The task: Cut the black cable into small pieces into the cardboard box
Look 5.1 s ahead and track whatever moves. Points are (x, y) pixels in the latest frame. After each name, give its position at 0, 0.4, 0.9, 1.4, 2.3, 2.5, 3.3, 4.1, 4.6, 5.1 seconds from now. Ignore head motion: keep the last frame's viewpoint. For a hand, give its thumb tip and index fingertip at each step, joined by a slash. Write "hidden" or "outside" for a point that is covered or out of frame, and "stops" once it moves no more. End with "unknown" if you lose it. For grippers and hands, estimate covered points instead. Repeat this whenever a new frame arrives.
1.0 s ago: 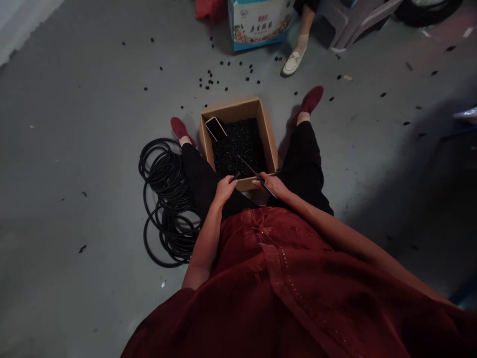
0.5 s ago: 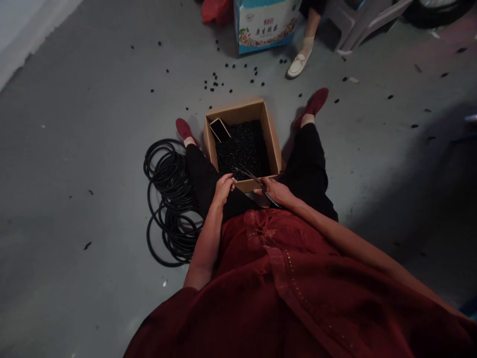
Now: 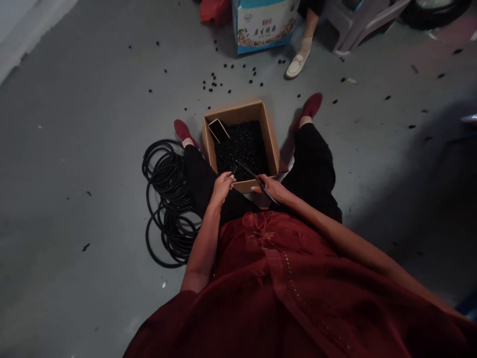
large black scissors: (257, 179) (266, 143) (253, 92) (243, 102) (248, 119) (246, 117) (250, 122) (255, 127) (259, 132) (269, 116)
long black cable: (230, 176) (221, 152) (220, 115) (222, 128) (231, 117) (230, 116) (237, 118) (241, 124) (243, 128) (242, 118)
left hand: (233, 176)/(234, 173) (227, 136)/(225, 132) (224, 98)/(223, 96) (226, 116)/(226, 116) (238, 109)/(238, 107) (238, 107)/(238, 108) (242, 114)/(244, 117) (244, 122)/(246, 126) (246, 127)/(247, 131) (246, 118)/(246, 119)
right hand: (253, 188)/(256, 180) (258, 152)/(261, 143) (249, 107)/(249, 99) (239, 112)/(240, 106) (245, 127)/(248, 120) (244, 124)/(246, 120) (248, 126)/(250, 125) (256, 129)/(257, 131) (260, 131)/(262, 135) (264, 117)/(270, 119)

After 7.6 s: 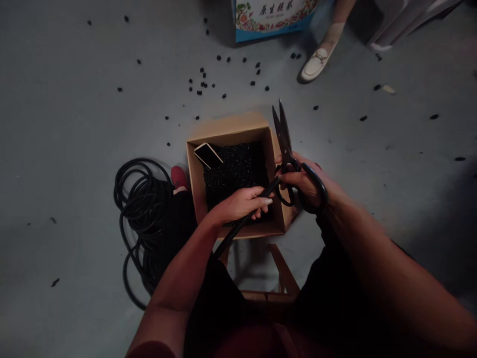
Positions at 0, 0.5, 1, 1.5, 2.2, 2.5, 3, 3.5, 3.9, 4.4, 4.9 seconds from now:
large black scissors: (288, 162) (302, 158) (295, 160) (288, 162) (285, 162) (281, 161) (271, 173) (267, 178) (269, 179) (268, 181) (263, 189)
long black cable: (264, 195) (272, 204) (271, 186) (269, 184) (265, 182) (249, 168) (235, 159) (238, 164) (242, 167) (242, 169) (241, 175)
left hand: (272, 202)/(273, 201) (278, 229)/(280, 216) (264, 197)/(271, 185) (268, 191)/(271, 184) (264, 188)/(267, 183) (248, 173)/(251, 165) (239, 164)/(242, 158) (244, 167)/(246, 159) (247, 171)/(249, 162) (247, 172)/(249, 163) (243, 179)/(246, 183)
right hand: (279, 179)/(277, 162) (293, 174)/(292, 159) unknown

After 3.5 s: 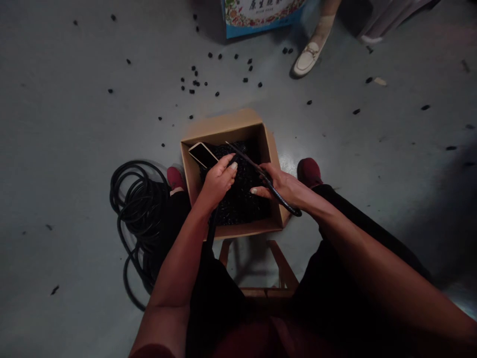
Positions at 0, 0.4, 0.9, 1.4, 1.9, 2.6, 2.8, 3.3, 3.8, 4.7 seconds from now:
large black scissors: (262, 174) (263, 176) (262, 178) (259, 185) (259, 191) (270, 184) (277, 172) (280, 168) (288, 161) (267, 179)
long black cable: (232, 162) (235, 165) (236, 166) (235, 173) (236, 179) (241, 176) (245, 175) (248, 207) (262, 187) (232, 161)
left hand: (237, 164)/(240, 157) (241, 168)/(242, 159) (241, 169)/(243, 160) (238, 176)/(241, 180) (238, 181)/(239, 185) (245, 178)/(248, 180) (248, 183)/(254, 182) (265, 194)/(261, 173) (260, 196)/(266, 185) (233, 167)/(235, 156)
right hand: (251, 190)/(256, 173) (250, 192)/(254, 175) (253, 184)/(256, 180) (250, 190)/(255, 190) (251, 195)/(255, 196) (260, 187)/(268, 189) (265, 177)/(271, 176) (266, 179)/(269, 170) (277, 171)/(279, 161) (256, 188)/(260, 176)

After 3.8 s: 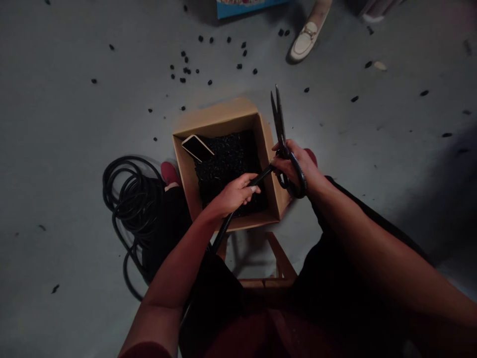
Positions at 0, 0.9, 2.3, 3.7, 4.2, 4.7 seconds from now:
large black scissors: (284, 151) (263, 171) (261, 174) (258, 190) (268, 169) (262, 175)
long black cable: (258, 179) (226, 153) (231, 162) (233, 177) (229, 156) (229, 159)
left hand: (256, 189)/(261, 178) (227, 159)/(229, 148) (234, 166)/(238, 157) (233, 178)/(233, 185) (228, 161)/(232, 154) (232, 162)/(234, 154)
right hand: (273, 162)/(275, 151) (252, 181)/(255, 169) (251, 181)/(254, 178) (252, 192)/(257, 192) (257, 175)/(260, 170) (252, 184)/(256, 176)

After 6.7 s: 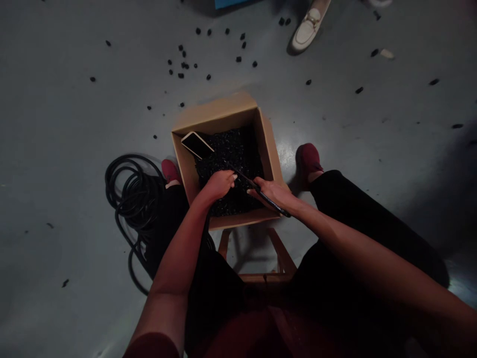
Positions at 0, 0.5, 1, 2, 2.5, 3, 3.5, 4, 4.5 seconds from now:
large black scissors: (256, 187) (255, 188) (256, 189) (270, 158) (274, 151) (267, 159) (258, 169) stops
long black cable: (233, 175) (233, 176) (232, 176) (239, 207) (252, 174) (232, 151) (229, 149) (232, 156) (233, 159)
left hand: (235, 176)/(232, 186) (234, 178)/(232, 188) (233, 178)/(231, 187) (264, 188)/(260, 165) (248, 181)/(255, 171) (228, 160)/(232, 150) (227, 158)/(231, 148) (231, 162)/(236, 153) (233, 164)/(236, 156)
right hand: (250, 191)/(255, 191) (250, 193)/(254, 193) (250, 192)/(254, 193) (257, 168)/(263, 160) (261, 162)/(266, 153) (251, 165)/(256, 159) (246, 178)/(250, 165) (246, 180)/(249, 165) (248, 175)/(252, 173)

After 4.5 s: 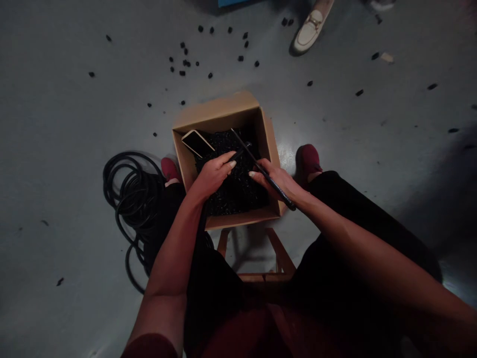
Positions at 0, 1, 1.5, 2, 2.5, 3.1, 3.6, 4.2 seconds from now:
large black scissors: (261, 168) (259, 179) (267, 166) (276, 155) (293, 139) (281, 145) (283, 147) (262, 168)
long black cable: (234, 157) (234, 165) (232, 154) (242, 156) (250, 161) (255, 167) (244, 158) (228, 150)
left hand: (234, 162)/(238, 155) (231, 169)/(235, 168) (232, 159)/(236, 151) (241, 164)/(244, 150) (246, 169)/(252, 157) (248, 175)/(257, 163) (244, 165)/(248, 154) (232, 154)/(234, 145)
right hand: (249, 174)/(253, 172) (250, 182)/(258, 186) (253, 167)/(259, 174) (260, 155)/(263, 159) (275, 155)/(281, 139) (268, 161)/(271, 149) (270, 157)/(274, 148) (249, 183)/(254, 167)

